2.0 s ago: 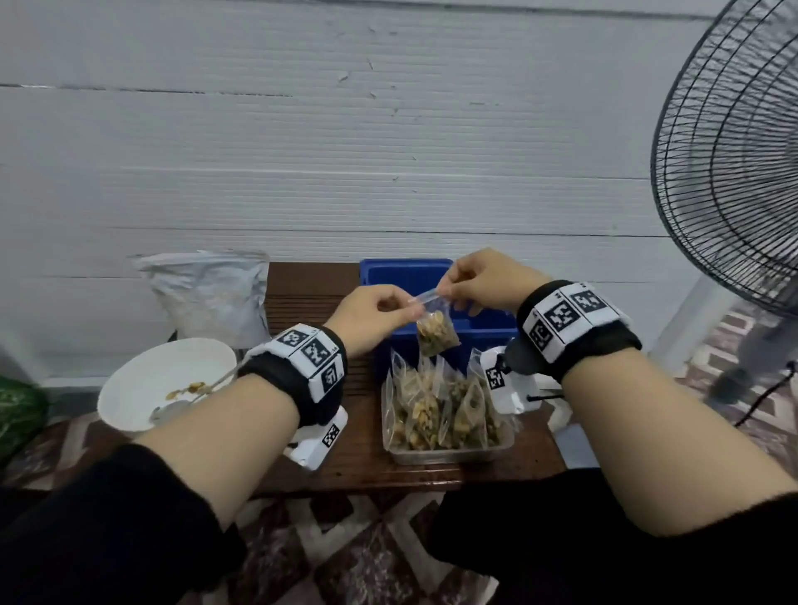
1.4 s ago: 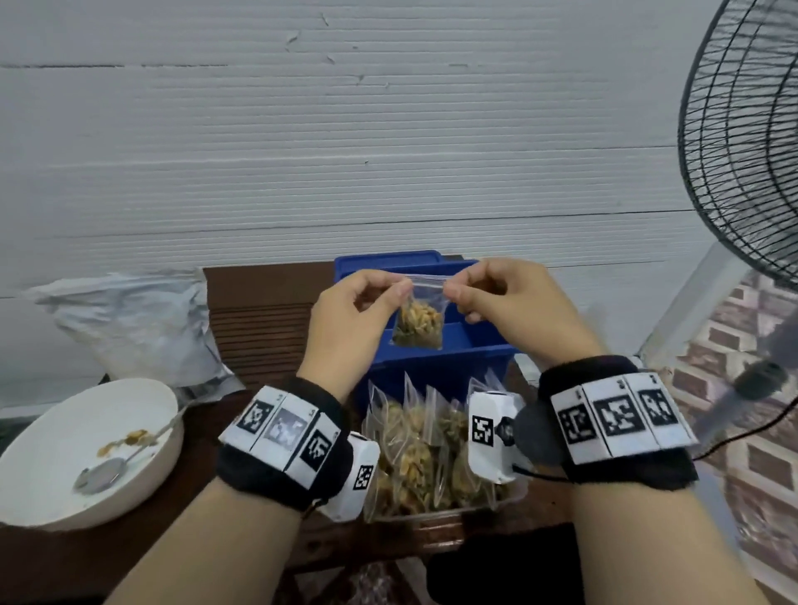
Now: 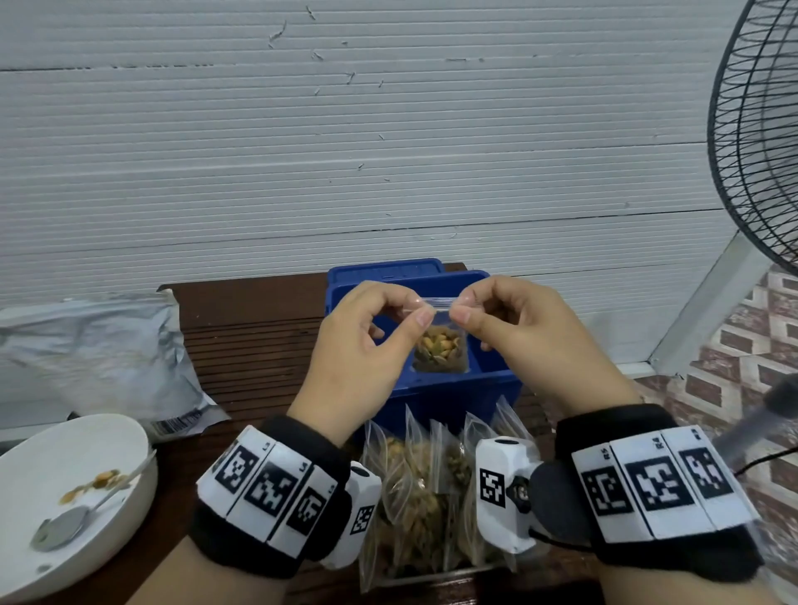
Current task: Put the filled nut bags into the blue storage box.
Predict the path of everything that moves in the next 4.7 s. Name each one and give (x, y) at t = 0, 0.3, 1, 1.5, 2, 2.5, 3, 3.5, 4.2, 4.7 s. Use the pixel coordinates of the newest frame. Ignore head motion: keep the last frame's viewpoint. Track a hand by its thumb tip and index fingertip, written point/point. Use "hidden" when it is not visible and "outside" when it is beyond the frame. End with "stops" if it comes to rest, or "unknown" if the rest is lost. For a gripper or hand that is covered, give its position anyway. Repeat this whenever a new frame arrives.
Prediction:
small clear bag of nuts: (440, 342) (445, 341) (432, 356) (441, 343) (433, 341) (435, 313) (460, 309) (462, 331) (461, 328) (456, 325)
left hand: (425, 313)/(427, 313) (422, 310)/(430, 310) (417, 317)/(419, 321) (436, 307)/(437, 319) (432, 309)/(433, 313) (394, 270)/(404, 290) (342, 307)/(317, 288) (336, 304)/(325, 287) (335, 301)/(324, 286) (332, 295)/(313, 283)
right hand: (448, 311)/(450, 316) (453, 309)/(454, 315) (448, 320)/(442, 326) (472, 314)/(460, 319) (464, 321)/(456, 324) (454, 278)/(448, 284) (460, 280)/(460, 282) (475, 302)/(465, 309) (471, 295)/(465, 287) (441, 297)/(445, 299)

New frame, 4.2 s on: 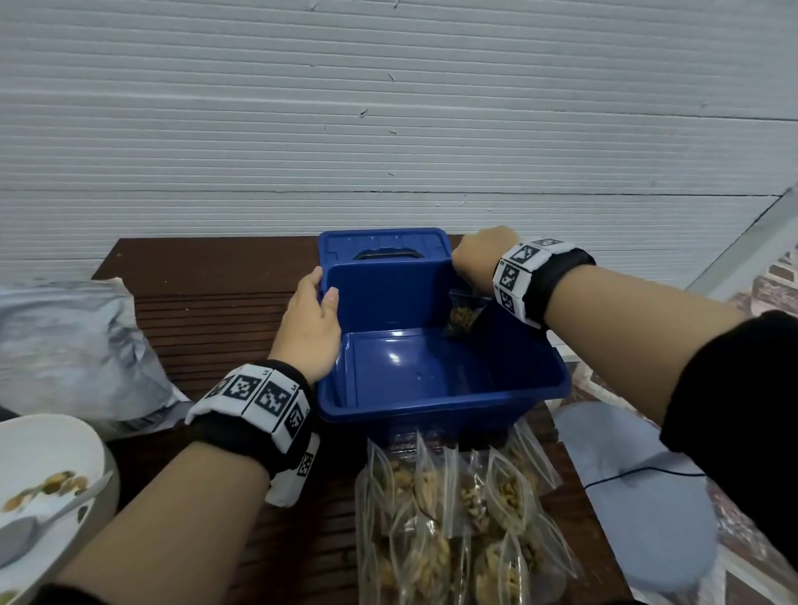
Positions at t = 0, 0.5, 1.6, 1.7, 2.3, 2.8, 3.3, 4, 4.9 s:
small clear bag of nuts: hidden hidden (501, 518) (512, 513) (517, 486) (499, 492) (468, 434) (464, 406) (465, 416)
left hand: (332, 290)/(317, 267) (330, 285)/(306, 266) (506, 488)/(506, 497) (505, 468)/(505, 485) (504, 420)/(514, 425) (485, 431)/(496, 444) (462, 374)/(472, 388) (460, 369)/(462, 366) (466, 370)/(466, 378)
right hand: (485, 287)/(478, 276) (461, 300)/(464, 302) (519, 450)/(525, 492) (527, 436)/(527, 482) (567, 446)/(565, 456) (558, 450)/(547, 462) (523, 400)/(516, 410) (496, 375)/(497, 385) (478, 377)/(488, 392)

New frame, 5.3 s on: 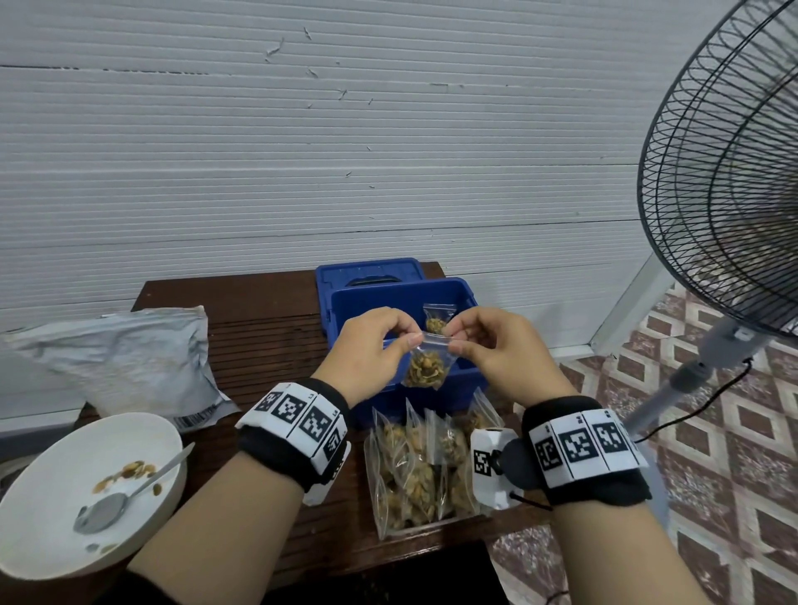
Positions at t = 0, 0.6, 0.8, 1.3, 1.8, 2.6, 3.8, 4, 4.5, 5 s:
small clear bag of nuts: (428, 364) (431, 367) (439, 331) (444, 321) (439, 328) hidden (441, 333) stops
small clear bag of nuts: hidden hidden hidden hidden hidden hidden (463, 451) (455, 427) (456, 411) (445, 410)
left hand: (419, 336)/(420, 342) (432, 335)/(430, 341) (405, 303)/(405, 318) (347, 315)/(326, 291) (342, 316)/(321, 292) (360, 326)/(349, 302) (471, 428)/(466, 439) (464, 398)/(462, 405) (446, 389)/(439, 396) (450, 388)/(446, 391)
right hand: (449, 348)/(444, 340) (432, 343)/(439, 346) (445, 311)/(446, 317) (452, 307)/(447, 309) (441, 306)/(447, 301) (422, 348)/(420, 347) (488, 415)/(473, 424) (471, 407)/(476, 420) (470, 395)/(483, 406) (457, 390)/(463, 390)

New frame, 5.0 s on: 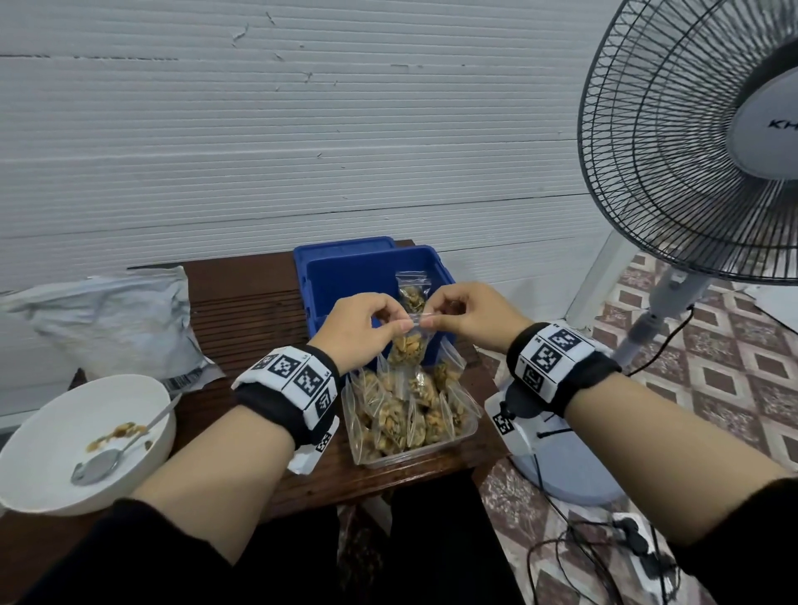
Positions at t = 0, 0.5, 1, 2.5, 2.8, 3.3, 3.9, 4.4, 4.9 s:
small clear bag of nuts: (408, 344) (411, 342) (415, 268) (408, 292) stops
small clear bag of nuts: hidden hidden (447, 367) (447, 367) (447, 367) (444, 372) (417, 340) (410, 334) (411, 331)
left hand: (411, 324)/(407, 326) (405, 314)/(395, 297) (322, 279)/(319, 272) (318, 269)/(296, 255) (344, 270)/(333, 256) (386, 329)/(387, 322) (409, 319)/(405, 321) (406, 311)/(402, 313) (393, 311)/(395, 296)
right hand: (418, 326)/(423, 325) (414, 320)/(417, 320) (420, 255)/(420, 253) (415, 269)/(415, 271) (417, 309)/(434, 310) (443, 363)/(454, 354) (423, 325)/(424, 323) (427, 312)/(412, 304) (411, 316)/(415, 314)

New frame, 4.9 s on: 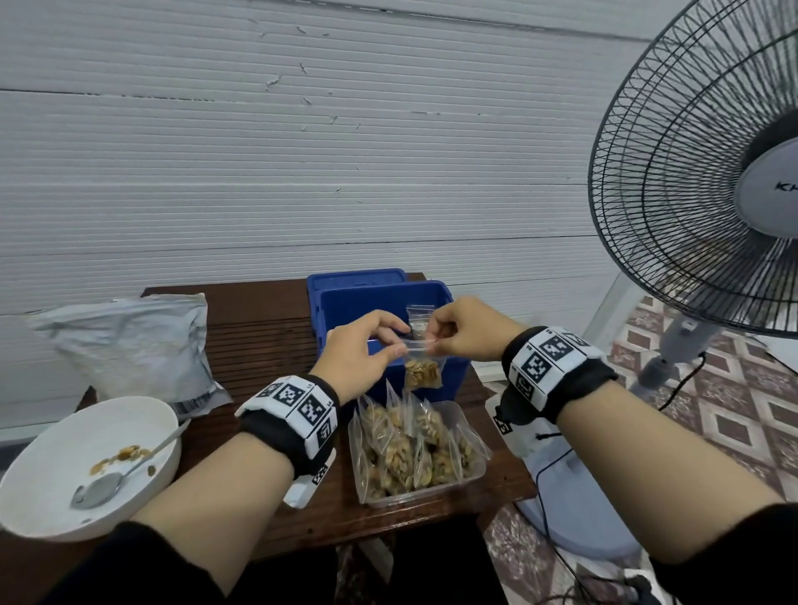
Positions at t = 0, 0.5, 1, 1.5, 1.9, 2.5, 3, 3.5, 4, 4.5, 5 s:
small clear bag of nuts: (423, 368) (425, 362) (442, 316) (428, 343) stops
small clear bag of nuts: hidden hidden hidden (395, 406) (395, 406) (395, 406) (402, 411) (394, 367) (395, 344) (389, 352) (392, 356)
left hand: (405, 347)/(409, 333) (403, 337)/(399, 322) (344, 306)/(350, 309) (343, 304)/(351, 305) (351, 306)/(354, 305) (372, 327)/(377, 326) (367, 357)/(373, 362) (399, 353)/(383, 358) (382, 324)/(381, 332) (385, 327)/(386, 331) (381, 328)/(388, 336)
right hand: (423, 353)/(427, 351) (427, 333)/(429, 332) (441, 298)/(441, 296) (438, 324)/(437, 325) (430, 330)/(427, 321) (398, 343)/(389, 342) (396, 387)/(388, 393) (401, 334)/(401, 334) (411, 323)/(416, 321) (403, 330)/(407, 328) (401, 337)/(400, 337)

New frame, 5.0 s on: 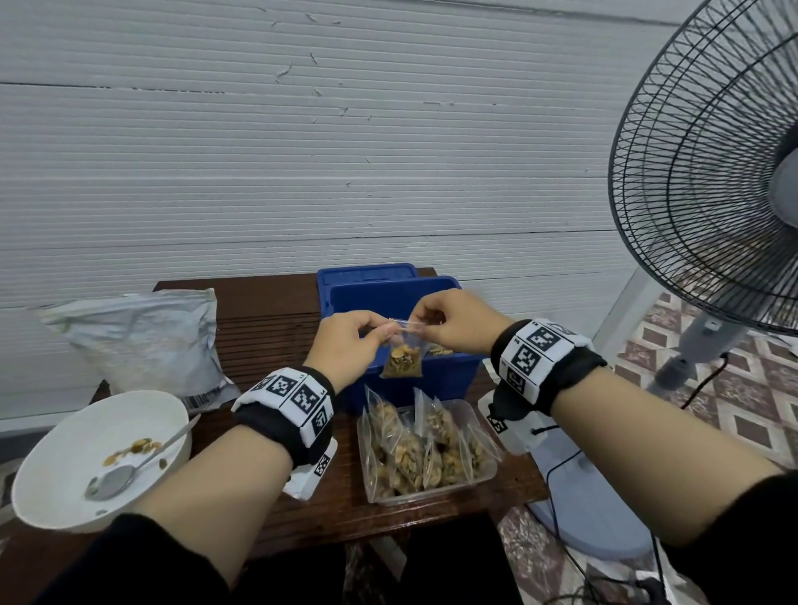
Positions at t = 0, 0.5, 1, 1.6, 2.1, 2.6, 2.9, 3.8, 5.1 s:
small clear bag of nuts: (403, 355) (430, 293) (445, 315) (432, 330) (431, 327) (431, 327) (431, 327) hidden hidden
small clear bag of nuts: (383, 415) (383, 415) (383, 415) (383, 415) (383, 415) (383, 415) (385, 423) (383, 376) (398, 368)
left hand: (392, 326)/(398, 334) (373, 305)/(378, 308) (354, 319)/(361, 303) (356, 323)/(361, 308) (355, 319)/(360, 303) (361, 376)/(387, 375) (382, 418)/(382, 408) (377, 358)/(376, 351) (383, 347)/(384, 350)
right hand: (411, 335)/(411, 335) (441, 270)/(442, 271) (455, 309)/(452, 309) (453, 329)/(455, 331) (444, 320)/(437, 325) (395, 356)/(392, 352) (387, 397)/(382, 392) (394, 353)/(404, 354) (401, 349)/(399, 348)

